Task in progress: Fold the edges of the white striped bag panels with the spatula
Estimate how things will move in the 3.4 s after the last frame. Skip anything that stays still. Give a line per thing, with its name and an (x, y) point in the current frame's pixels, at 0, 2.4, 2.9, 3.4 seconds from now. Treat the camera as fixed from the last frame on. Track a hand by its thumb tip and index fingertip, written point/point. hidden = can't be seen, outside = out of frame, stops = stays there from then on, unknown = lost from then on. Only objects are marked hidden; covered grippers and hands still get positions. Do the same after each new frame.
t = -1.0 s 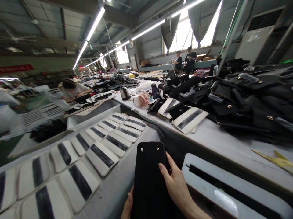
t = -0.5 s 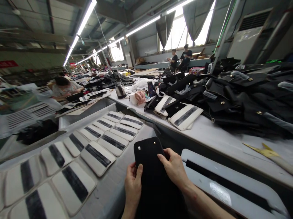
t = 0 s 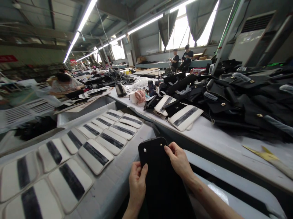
black bag panel with gold studs: (160, 179) hidden (88, 191) hidden

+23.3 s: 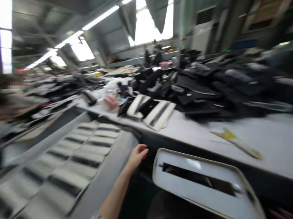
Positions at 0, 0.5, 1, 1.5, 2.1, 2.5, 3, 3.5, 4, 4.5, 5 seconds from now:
white panel with black stripe: (160, 114) (160, 114) (160, 114) (159, 114) (157, 112) (158, 112) (150, 96) (151, 97) (152, 98) (156, 102) (163, 74)
left hand: (147, 151)/(147, 149) (78, 193)/(79, 187) (105, 162)/(105, 159) (146, 121)/(144, 119) (147, 112)/(147, 115) (147, 111)/(148, 114) (139, 98)/(141, 100) unknown

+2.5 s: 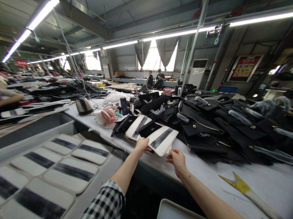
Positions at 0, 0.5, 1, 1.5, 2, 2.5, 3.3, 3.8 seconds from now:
white panel with black stripe: (161, 139) (156, 120) (157, 122) (159, 125) (162, 128) (178, 105) (230, 201) (268, 199)
left hand: (150, 137)/(150, 140) (145, 121)/(146, 123) unknown
right hand: (169, 149)/(170, 152) (165, 152)/(167, 158) (166, 155)/(167, 155) (164, 128)/(162, 128) (163, 128)/(163, 127) (188, 108)/(186, 107) outside/(256, 210) outside

